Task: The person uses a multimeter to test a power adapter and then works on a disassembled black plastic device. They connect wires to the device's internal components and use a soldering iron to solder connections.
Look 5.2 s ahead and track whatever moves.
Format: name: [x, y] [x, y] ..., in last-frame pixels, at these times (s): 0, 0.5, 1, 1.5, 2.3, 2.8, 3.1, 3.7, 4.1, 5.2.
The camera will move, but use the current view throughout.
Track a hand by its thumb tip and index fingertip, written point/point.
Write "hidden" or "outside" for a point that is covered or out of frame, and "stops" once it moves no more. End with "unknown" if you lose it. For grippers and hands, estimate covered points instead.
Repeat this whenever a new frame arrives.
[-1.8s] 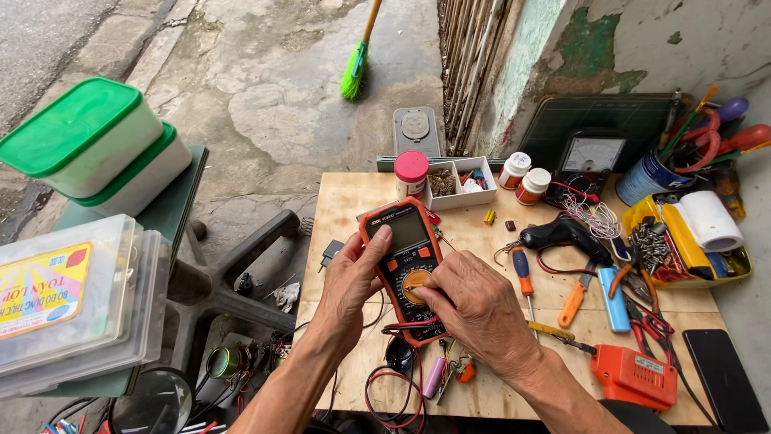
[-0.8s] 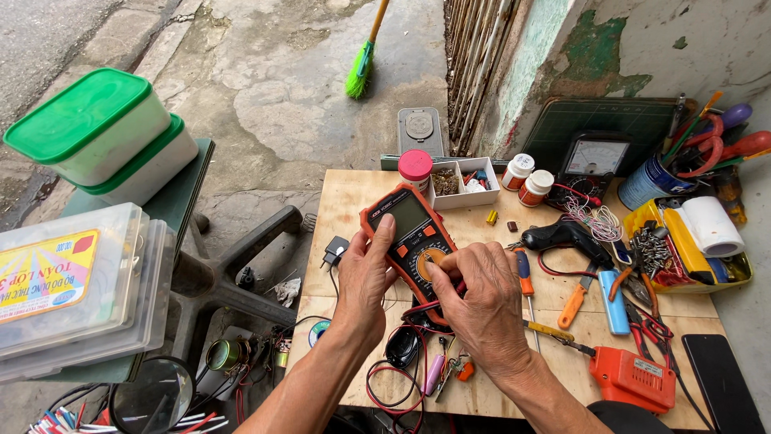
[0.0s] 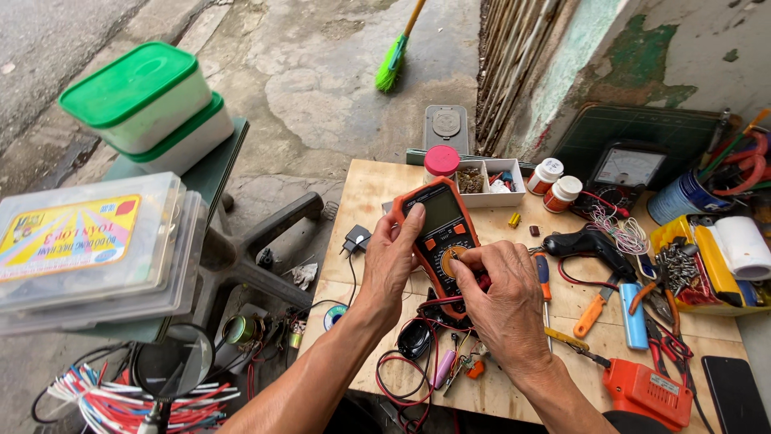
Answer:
orange digital multimeter: [446, 247] [443, 237] [443, 231] [448, 218] [437, 229] [424, 241] [423, 238] [486, 241] [513, 226] [511, 230]
left hand: [417, 208]/[420, 209] [416, 210]/[413, 218] [415, 212]/[412, 219] [417, 208]/[412, 212] [410, 190]/[444, 191] [437, 201]/[455, 194] [419, 192]/[451, 195] [490, 174]/[492, 198] [516, 183]/[511, 190] [480, 189]/[475, 208]
right hand: [456, 263]/[464, 264] [462, 253]/[471, 258] [467, 244]/[481, 258] [484, 225]/[493, 241] [512, 248]/[483, 233] [477, 300]/[470, 259] [482, 287]/[479, 250] [560, 269]/[553, 239] [738, 363]/outside [695, 386]/[766, 398]

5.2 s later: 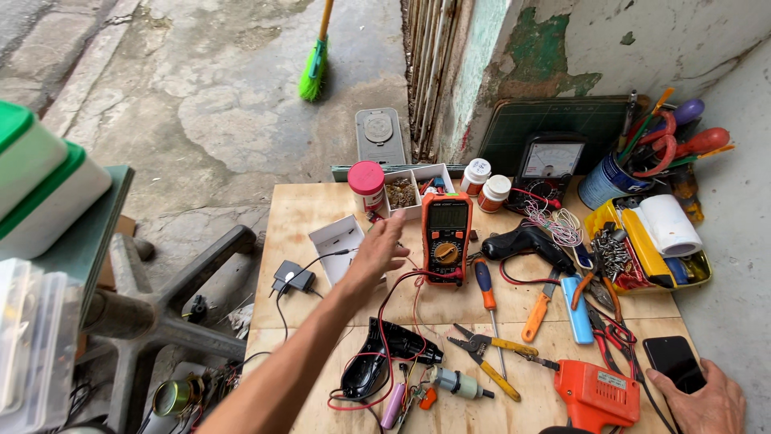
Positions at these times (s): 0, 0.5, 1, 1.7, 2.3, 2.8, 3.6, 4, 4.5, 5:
black smartphone: [677, 369] [680, 373] [694, 393] stops
red test probe with lead: hidden hidden hidden outside outside outside outside outside [580, 339] [574, 349]
black test probe with lead: hidden hidden hidden outside outside outside outside outside [535, 426] [577, 397]
left hand: [400, 210]/[404, 226] [387, 320]/[382, 317] [400, 380]/[365, 380] [353, 391]/[360, 399] [333, 360]/[341, 357] [386, 353]/[404, 342] outside outside outside [336, 405]/[336, 385]
right hand: [647, 362]/[710, 361] [661, 369]/[723, 369] [449, 393]/[447, 358] outside [411, 433]/outside outside [506, 377]/[455, 385] outside [596, 381]/[583, 372] [526, 336]/[521, 318]

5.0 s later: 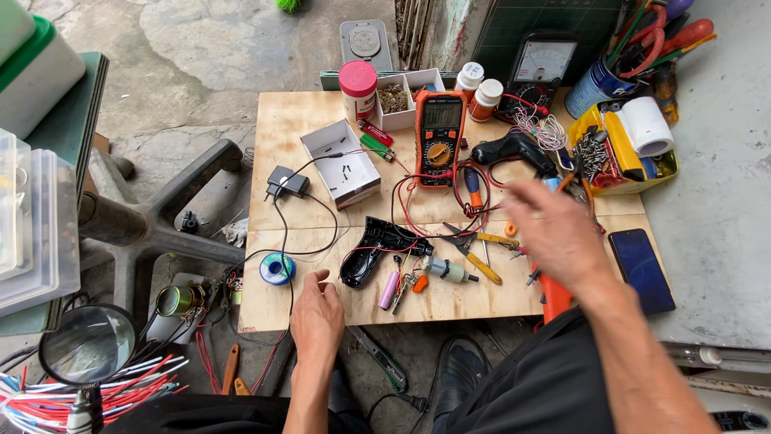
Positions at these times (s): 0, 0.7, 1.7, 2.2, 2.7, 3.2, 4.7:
thin red wire: [361, 248] [360, 250] [341, 245] [328, 233] [378, 157] [369, 131] [408, 225]
left hand: [329, 287]/[327, 275] [347, 263]/[343, 267] [325, 257]/[326, 261] [286, 244]/[288, 248] [338, 137]/[329, 136] [333, 93]/[317, 97] [425, 261]/[417, 257]
right hand: [504, 205]/[500, 195] [446, 278]/[442, 263] [499, 207]/[493, 210] [528, 212]/[521, 212] [401, 231]/[389, 219] [397, 190]/[396, 186] [414, 248]/[394, 268]

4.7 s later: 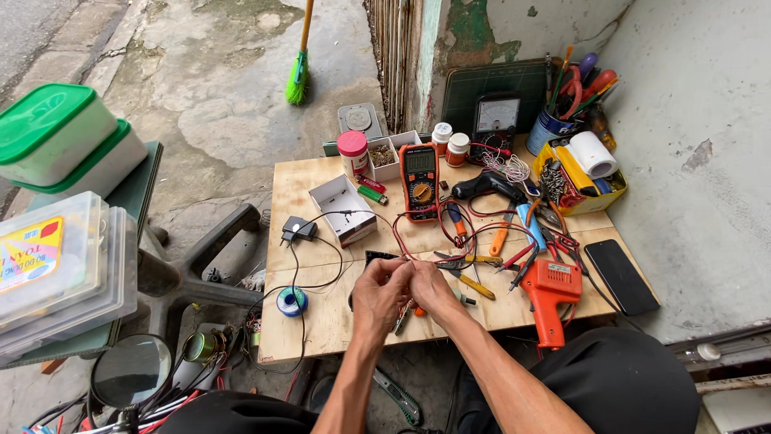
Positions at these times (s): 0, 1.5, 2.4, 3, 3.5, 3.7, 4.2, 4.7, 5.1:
red test probe with lead: [517, 257] [517, 257] [517, 257] [508, 221] [498, 182] [429, 207] [417, 254] [430, 254] [432, 252]
black test probe with lead: [524, 269] [524, 269] [524, 269] [507, 279] [492, 176] [437, 197] [425, 241] [439, 240] [440, 238]
thin red wire: [398, 241] [366, 186] [382, 184] [405, 188] [403, 191] [398, 205] [389, 228] stops
left hand: [412, 265]/[407, 265] [344, 164]/[340, 169] [358, 165]/[350, 167] [380, 179]/[376, 185] [388, 180]/[383, 186] [390, 192]/[386, 200] [390, 236]/[389, 241] [386, 239]/[386, 239] [384, 241]/[387, 238]

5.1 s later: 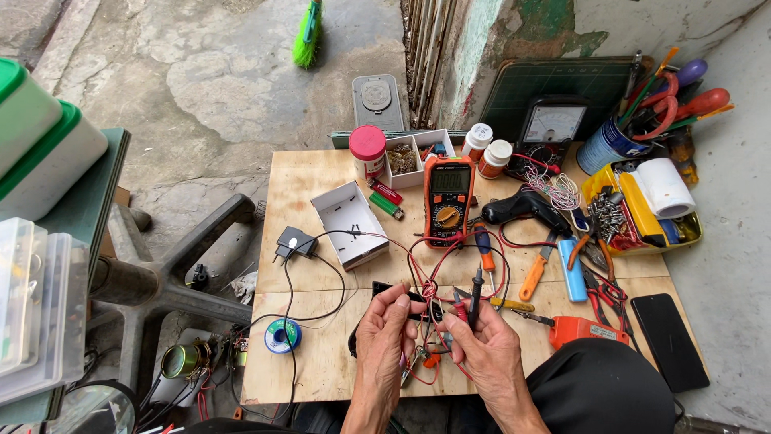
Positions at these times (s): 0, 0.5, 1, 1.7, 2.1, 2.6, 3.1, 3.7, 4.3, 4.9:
red test probe with lead: [461, 311] [450, 310] [444, 316] [437, 322] [437, 322] [418, 302] [414, 293] [423, 276] [417, 262] [419, 262]
black test probe with lead: [475, 299] [468, 298] [455, 304] [443, 317] [443, 316] [519, 319] [443, 372] [447, 291] [444, 265] [432, 328]
thin red wire: [417, 280] [422, 286] [422, 284] [419, 283] [420, 283] [411, 267] [410, 259] [412, 256] [403, 242] [402, 244]
left hand: [405, 297]/[408, 286] [424, 304]/[430, 302] [418, 301]/[423, 296] [418, 304]/[424, 298] [424, 305]/[427, 300] [373, 289]/[373, 287] [366, 286]/[365, 282] [407, 277]/[409, 276] [380, 262]/[385, 266] [377, 263]/[383, 268]
right hand: [449, 317]/[449, 301] [443, 316]/[445, 301] [436, 325]/[437, 300] [430, 331]/[427, 305] [427, 330]/[425, 311] [501, 322]/[504, 303] [421, 371]/[442, 368] [427, 292]/[427, 285] [447, 270]/[432, 246] [412, 295]/[398, 280]

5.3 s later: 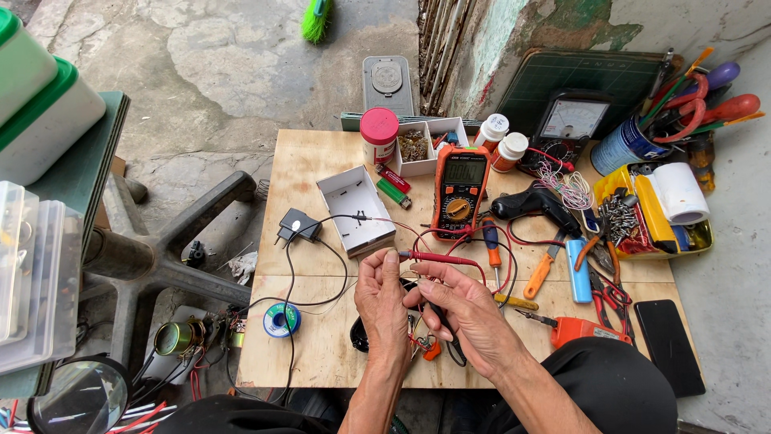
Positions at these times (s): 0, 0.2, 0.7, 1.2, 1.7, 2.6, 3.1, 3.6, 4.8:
red test probe with lead: [434, 257] [435, 257] [434, 257] [433, 257] [435, 258] [431, 285] [437, 274] hidden hidden
black test probe with lead: [441, 318] [442, 317] [443, 317] [446, 315] [449, 314] [442, 276] [450, 265] hidden hidden
black power adapter: [299, 225] [299, 225] [299, 225] [299, 225] [299, 225] [299, 225] [299, 225] [298, 227] outside
left hand: [389, 254]/[394, 258] [390, 254]/[394, 257] [390, 252]/[394, 256] [390, 254]/[395, 257] [393, 255]/[398, 257] [390, 259]/[398, 257] [265, 204]/[278, 203] [293, 233]/[293, 212] outside
right hand: [422, 285]/[411, 268] [423, 283]/[413, 272] [421, 283]/[416, 275] [423, 281]/[415, 273] [426, 279]/[418, 273] [433, 281]/[433, 263] [448, 280]/[448, 281] [377, 265]/[375, 261] [360, 212]/[348, 203]

